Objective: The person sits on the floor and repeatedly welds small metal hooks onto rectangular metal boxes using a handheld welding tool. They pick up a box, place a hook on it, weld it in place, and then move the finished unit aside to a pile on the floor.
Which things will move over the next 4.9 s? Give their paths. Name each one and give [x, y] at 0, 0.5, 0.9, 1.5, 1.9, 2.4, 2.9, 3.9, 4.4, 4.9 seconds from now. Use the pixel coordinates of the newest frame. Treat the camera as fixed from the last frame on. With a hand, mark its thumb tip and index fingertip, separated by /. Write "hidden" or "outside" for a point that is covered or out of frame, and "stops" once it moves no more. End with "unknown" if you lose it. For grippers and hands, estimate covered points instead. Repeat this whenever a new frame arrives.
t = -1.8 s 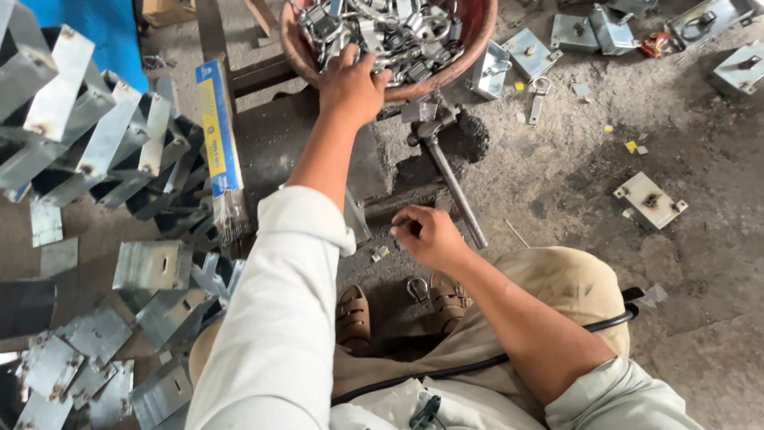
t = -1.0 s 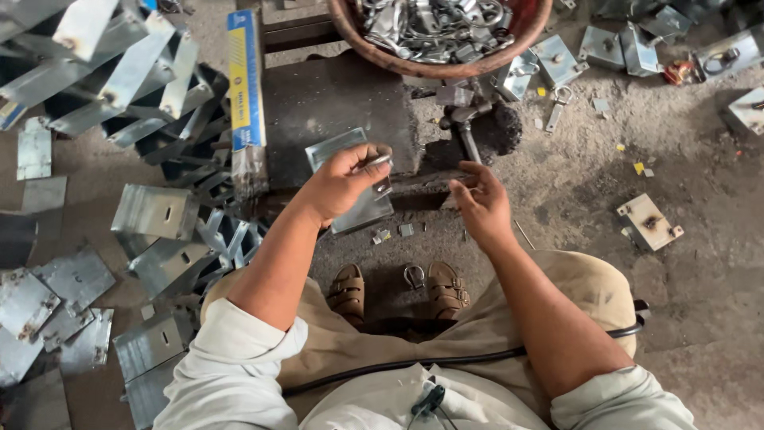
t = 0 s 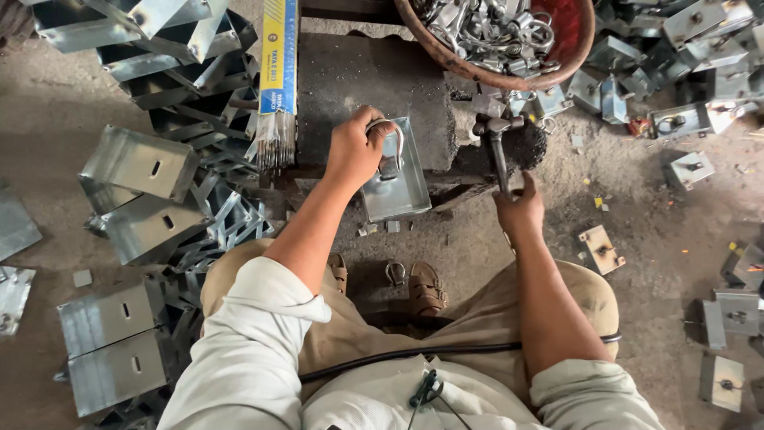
rectangular metal box: [394, 173] [392, 179] [391, 179] [398, 161] [392, 179] [395, 169] [406, 160] [403, 138] [401, 131] [401, 131]
metal ring hook with tab: [388, 149] [387, 150] [388, 150] [382, 146] [382, 162] [383, 159] [398, 139] [384, 119] [388, 114] [387, 111]
metal-handled hammer: [499, 158] [517, 156] [444, 181] [706, 296] [726, 304] [413, 215] [506, 176] [543, 189] stops
black welding electrode holder with cable: hidden hidden hidden hidden hidden hidden hidden hidden [630, 306] [589, 223]
left hand: [391, 121]/[383, 122] [393, 125]/[388, 125] [394, 126]/[388, 127] [366, 127]/[360, 122] [365, 143]/[360, 141] [369, 139]/[362, 118] [389, 131]/[382, 120] [389, 115]/[379, 105] [378, 105]/[378, 98] [376, 104]/[377, 100]
right hand: [495, 193]/[524, 168] [512, 210]/[540, 178] [468, 234]/[470, 215] outside/[734, 292] outside [444, 253]/[454, 220] [512, 218]/[521, 193] [620, 281]/[640, 276] [644, 302]/[649, 290] [578, 217]/[590, 204]

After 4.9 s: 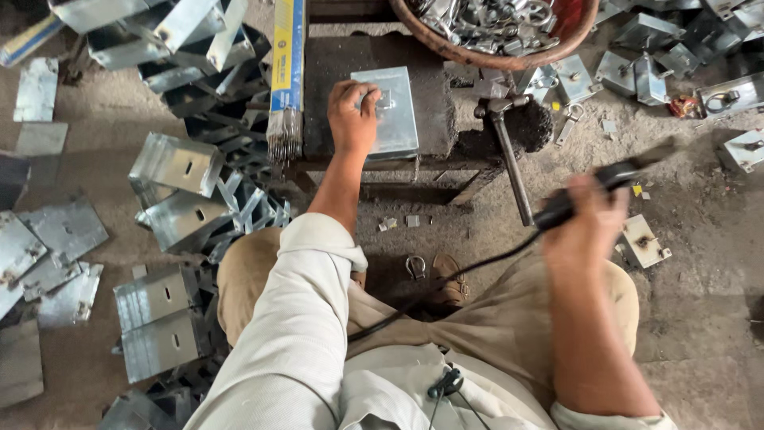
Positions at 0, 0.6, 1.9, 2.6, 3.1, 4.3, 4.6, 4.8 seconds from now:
black welding electrode holder with cable: [591, 191] [494, 208] [486, 208] [479, 206] [486, 202] [476, 203] [484, 202] [485, 202]
left hand: [374, 95]/[374, 91] [371, 96]/[368, 94] [373, 95]/[368, 95] [367, 94]/[365, 91] [364, 94]/[361, 92] [364, 93]/[364, 91] [363, 92]/[360, 89] [353, 88]/[350, 86]
right hand: [579, 185]/[596, 172] [463, 213]/[497, 197] [453, 214]/[485, 197] [450, 216]/[480, 201] [453, 211]/[486, 186] [446, 213]/[475, 195] [454, 208]/[485, 188] [455, 207]/[486, 191]

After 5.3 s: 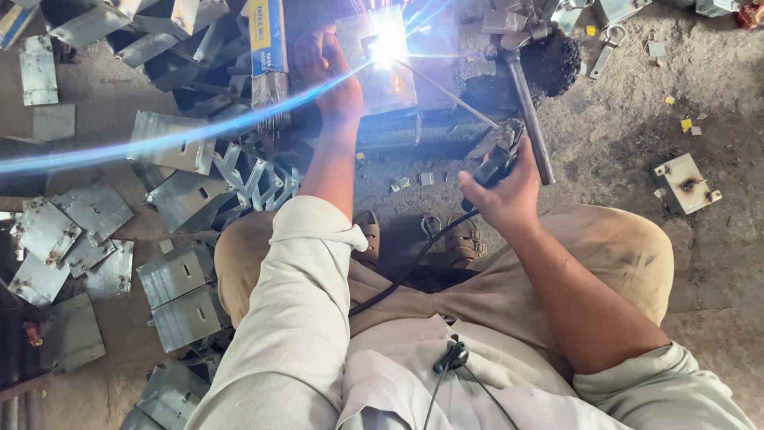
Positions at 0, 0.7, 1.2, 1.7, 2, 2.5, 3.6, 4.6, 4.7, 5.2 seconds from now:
rectangular metal box: [380, 62] [380, 62] [385, 61] [390, 64] [422, 68] [425, 84] stops
metal ring hook with tab: [381, 56] [381, 56] [389, 62] [387, 87] [399, 41] [415, 77] hidden hidden hidden [428, 86]
black welding electrode holder with cable: [497, 160] [567, 162] [592, 161] [587, 160] [594, 163] [577, 157] [569, 147] [560, 144] [559, 142] [592, 150]
left hand: [333, 39]/[334, 37] [439, 118]/[362, 95] [343, 112]/[384, 96] [350, 134]/[426, 113] [385, 123]/[361, 64] [371, 135]/[359, 55] [367, 127]/[353, 51] [365, 122]/[348, 47] [362, 121]/[348, 47] [398, 125]/[378, 80]
right hand: [463, 174]/[497, 145] [584, 141]/[573, 141] [597, 146]/[601, 146] [586, 147]/[595, 146] [595, 147]/[603, 144] [555, 159]/[576, 133] [541, 164]/[560, 138] [538, 156]/[557, 126] [536, 157]/[555, 126] [564, 167]/[589, 139]

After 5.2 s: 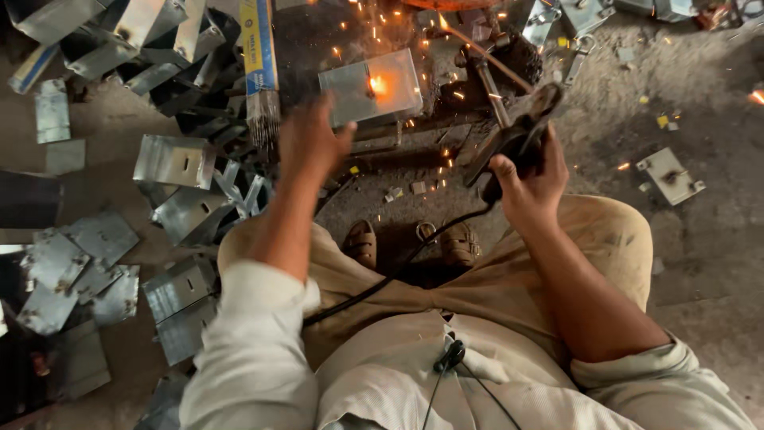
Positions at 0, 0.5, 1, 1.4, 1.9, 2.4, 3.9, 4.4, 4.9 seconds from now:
black welding electrode holder with cable: [521, 141] [151, 327] [121, 310] [114, 306] [120, 303] [134, 298] [212, 293] [180, 301] [217, 291]
left hand: [358, 134]/[338, 96] [440, 238]/[437, 219] [446, 237]/[444, 217] [448, 238]/[446, 216] [450, 239]/[447, 216] [451, 240]/[450, 213] [445, 238]/[448, 215] [446, 238]/[445, 206] [443, 237]/[442, 208]
right hand: [497, 156]/[519, 132] [392, 256]/[383, 214] [380, 249]/[367, 205] [373, 248]/[362, 205] [370, 247]/[359, 204] [372, 244]/[359, 200] [444, 239]/[425, 210] [436, 246]/[414, 216] [446, 242]/[426, 209]

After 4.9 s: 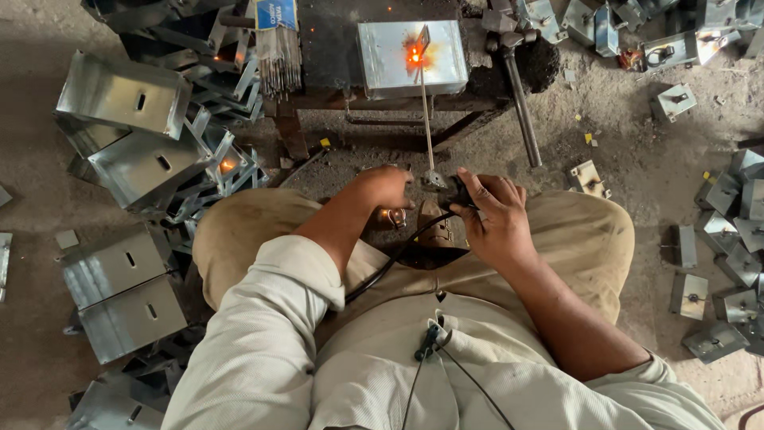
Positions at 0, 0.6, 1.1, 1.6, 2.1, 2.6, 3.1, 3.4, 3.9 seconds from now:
rectangular metal box: [412, 56] [412, 56] [412, 56] [412, 56] [457, 78] hidden hidden hidden hidden
metal ring hook with tab: [421, 45] [421, 45] [421, 45] [421, 45] [432, 107] hidden hidden hidden hidden
black welding electrode holder with cable: [456, 191] [458, 192] [673, 202] [583, 255] [610, 260] stops
left hand: [410, 209]/[409, 181] [408, 205]/[406, 178] [406, 165]/[405, 137] [336, 98]/outside [432, 116]/[469, 79] [631, 215]/[672, 197] [271, 143]/[265, 115] [175, 190]/[149, 181] [169, 176]/[153, 163]
right hand: [459, 207]/[460, 171] [462, 201]/[464, 171] [708, 201]/[652, 182] [550, 257]/[536, 255] [550, 261]/[540, 273] [563, 271]/[553, 277] [630, 200]/[615, 209] [517, 142]/[515, 151] [452, 141]/[450, 143]

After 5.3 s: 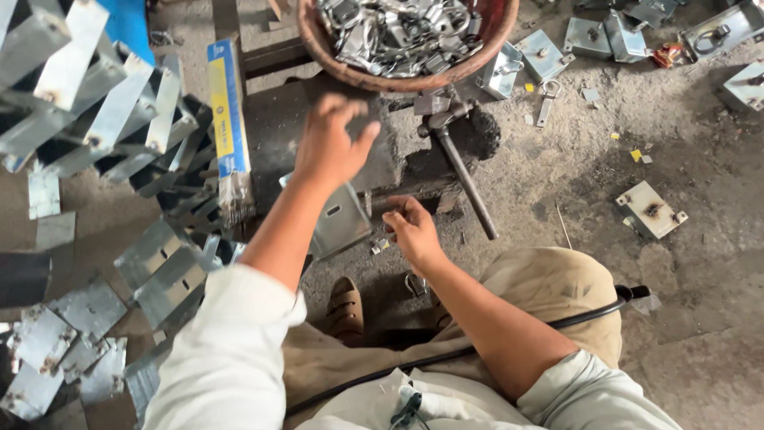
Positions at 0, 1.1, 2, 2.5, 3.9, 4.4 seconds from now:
metal-handled hammer: [460, 171] [460, 171] [446, 115] [372, 241] [435, 158] [437, 180]
rectangular metal box: [332, 219] [332, 219] [347, 214] [342, 215] [298, 176] [318, 173]
metal ring hook with tab: hidden [313, 197] [306, 204] [300, 203] [268, 186] [298, 171]
left hand: [375, 127]/[362, 111] [292, 179]/[298, 178] [290, 183]/[291, 183] [287, 184]/[289, 181] [297, 231]/[285, 222] [297, 165]/[292, 163]
right hand: [385, 215]/[385, 204] [402, 199]/[398, 201] [407, 235]/[407, 231] [366, 292]/[366, 272] [454, 207]/[457, 182] [543, 217]/[556, 195]

